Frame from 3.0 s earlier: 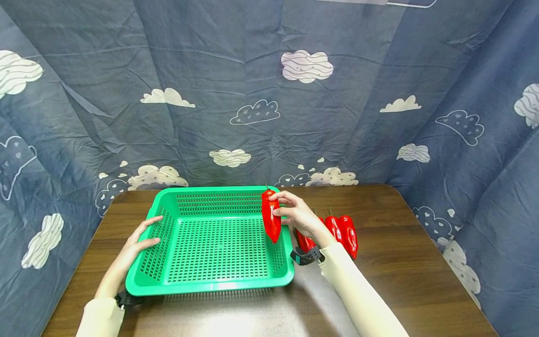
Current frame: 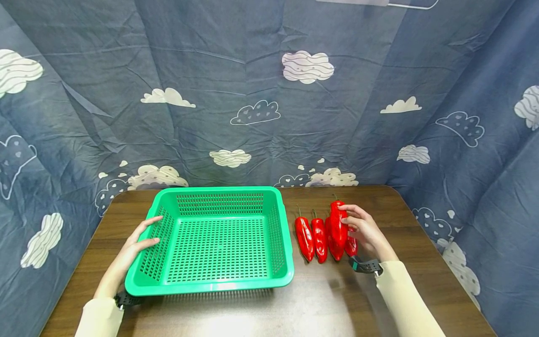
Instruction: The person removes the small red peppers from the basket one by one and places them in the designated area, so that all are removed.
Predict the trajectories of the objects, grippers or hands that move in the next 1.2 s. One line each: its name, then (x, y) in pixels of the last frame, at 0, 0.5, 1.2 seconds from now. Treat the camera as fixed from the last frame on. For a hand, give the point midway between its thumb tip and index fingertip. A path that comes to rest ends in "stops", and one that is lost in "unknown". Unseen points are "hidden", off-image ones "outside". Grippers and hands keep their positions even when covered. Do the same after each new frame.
small red pepper: (339, 225) (350, 230) (363, 233)
right hand: (346, 213) (358, 215) (370, 220)

